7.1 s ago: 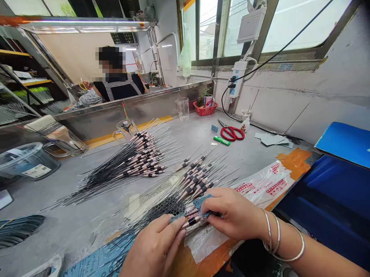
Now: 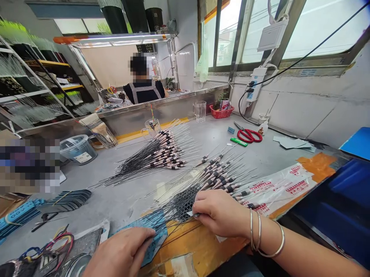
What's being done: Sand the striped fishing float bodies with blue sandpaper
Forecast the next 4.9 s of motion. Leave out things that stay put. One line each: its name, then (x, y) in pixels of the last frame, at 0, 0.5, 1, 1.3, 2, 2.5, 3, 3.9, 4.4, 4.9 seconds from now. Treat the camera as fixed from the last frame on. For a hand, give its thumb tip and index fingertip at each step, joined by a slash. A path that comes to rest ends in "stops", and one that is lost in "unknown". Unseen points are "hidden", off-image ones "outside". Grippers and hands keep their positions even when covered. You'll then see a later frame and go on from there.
striped fishing float: hidden hidden hidden hidden (203, 214) (205, 213) (210, 210) (217, 207) (223, 204) (227, 201)
folded blue sandpaper piece: (195, 215) (195, 217) (207, 214) (209, 215) (218, 211) (218, 210) (223, 209) (229, 206) (232, 205) (234, 206)
left hand: (150, 239)/(156, 238) (160, 237)/(166, 235) (175, 227)/(182, 227) (180, 224)/(187, 225) (187, 219)/(195, 220) (193, 218)/(200, 219) (196, 215)/(204, 216) (205, 214)/(212, 212) (216, 209)/(225, 207) (223, 208)/(229, 214)
right hand: (201, 215)/(202, 218) (196, 219)/(195, 220) (213, 215)/(203, 215) (214, 215)/(205, 216) (222, 212)/(213, 211) (223, 213)/(214, 212) (229, 211)/(218, 209) (234, 205)/(225, 208) (237, 205)/(229, 207) (241, 205)/(230, 207)

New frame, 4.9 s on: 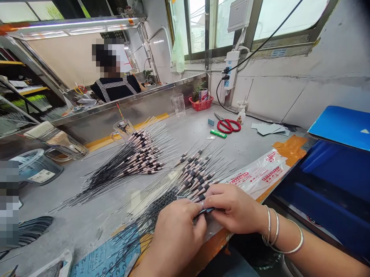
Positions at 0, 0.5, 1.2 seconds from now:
striped fishing float: (202, 206) (193, 214) (198, 207)
blue-gray sandpaper strip: hidden (184, 222) (198, 215)
left hand: (197, 215)/(204, 220) (177, 229)/(194, 215) (191, 222)/(203, 216)

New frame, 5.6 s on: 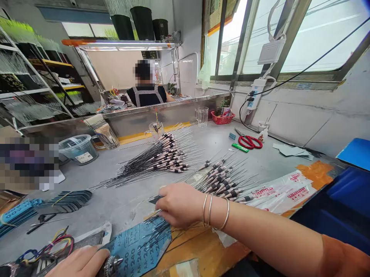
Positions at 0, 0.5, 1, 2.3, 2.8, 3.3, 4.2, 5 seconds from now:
striped fishing float: hidden hidden (222, 210) (220, 215) (227, 215) (233, 215) (226, 204) (226, 205)
folded blue sandpaper piece: (155, 200) (181, 198) (211, 196) (207, 200) (182, 190) (239, 202) (235, 190) (235, 192)
right hand: (161, 217)/(166, 214) (175, 167)/(174, 168) (208, 206)/(210, 211) (204, 213)/(204, 213) (188, 204)/(189, 203) (239, 216)/(233, 217) (240, 202)/(236, 205) (240, 202)/(236, 207)

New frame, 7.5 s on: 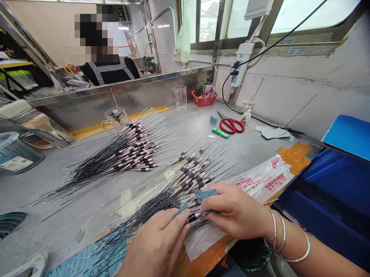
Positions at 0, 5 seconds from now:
folded blue sandpaper piece: (206, 196) (166, 225)
blue-gray sandpaper strip: (180, 210) (105, 269)
left hand: (184, 228)/(191, 213) (106, 275)/(111, 271)
right hand: (209, 211)/(205, 217) (167, 227)/(165, 226)

